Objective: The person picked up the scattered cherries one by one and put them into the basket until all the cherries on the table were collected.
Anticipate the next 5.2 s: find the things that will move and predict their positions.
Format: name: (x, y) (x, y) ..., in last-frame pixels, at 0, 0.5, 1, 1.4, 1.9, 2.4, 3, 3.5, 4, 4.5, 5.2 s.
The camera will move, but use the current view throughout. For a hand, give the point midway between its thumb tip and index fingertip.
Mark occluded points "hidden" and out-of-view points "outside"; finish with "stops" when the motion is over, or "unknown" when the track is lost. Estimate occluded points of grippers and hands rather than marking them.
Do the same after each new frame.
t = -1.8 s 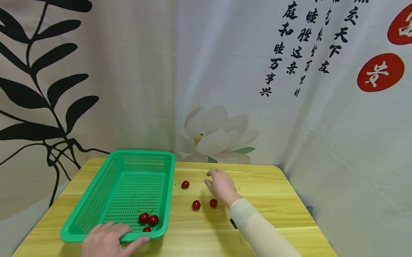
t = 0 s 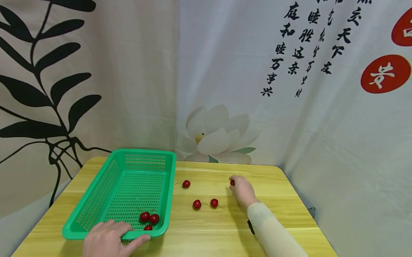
red cherry: (232, 183) (237, 169) (241, 156) (219, 158) (189, 165) (149, 194) (143, 215) (142, 222) stops
right hand: (227, 183) (230, 168) (238, 153) (217, 155) (185, 163) (144, 193) (137, 216) (138, 218) (138, 218) (160, 182) (180, 186)

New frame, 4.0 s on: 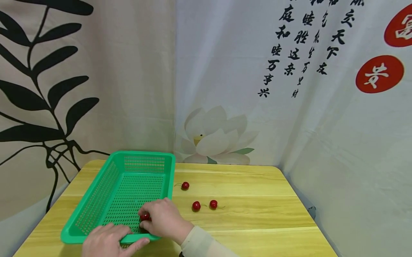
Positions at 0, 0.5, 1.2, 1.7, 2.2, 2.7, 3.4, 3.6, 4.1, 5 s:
red cherry: (185, 186) hidden hidden (184, 185) (185, 186) (187, 186) (196, 161) (194, 157) (174, 161) (139, 202)
right hand: (137, 220) (159, 183) (179, 188) (179, 188) (181, 188) (183, 188) (193, 159) (192, 155) (173, 160) (133, 202)

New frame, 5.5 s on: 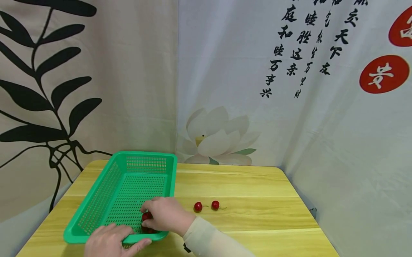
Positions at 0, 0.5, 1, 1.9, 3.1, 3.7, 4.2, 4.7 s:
red cherry: (147, 218) (147, 220) (146, 222) (142, 232) stops
red cherry: (198, 207) (198, 207) (198, 207) (198, 207) (194, 207) (192, 204) (187, 195) (183, 190)
right hand: (140, 219) (141, 223) (141, 224) (144, 206) (190, 208) (185, 204) (180, 195) (177, 191)

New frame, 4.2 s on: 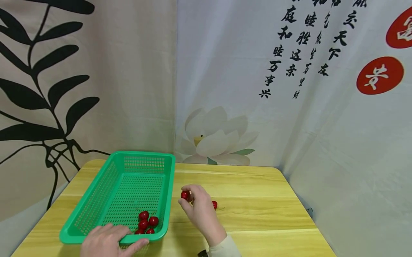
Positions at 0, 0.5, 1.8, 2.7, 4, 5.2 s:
red cherry: (185, 195) (181, 190) (149, 205) (147, 217) (149, 225) (149, 225)
right hand: (178, 195) (175, 192) (143, 207) (141, 219) (175, 199) (209, 202)

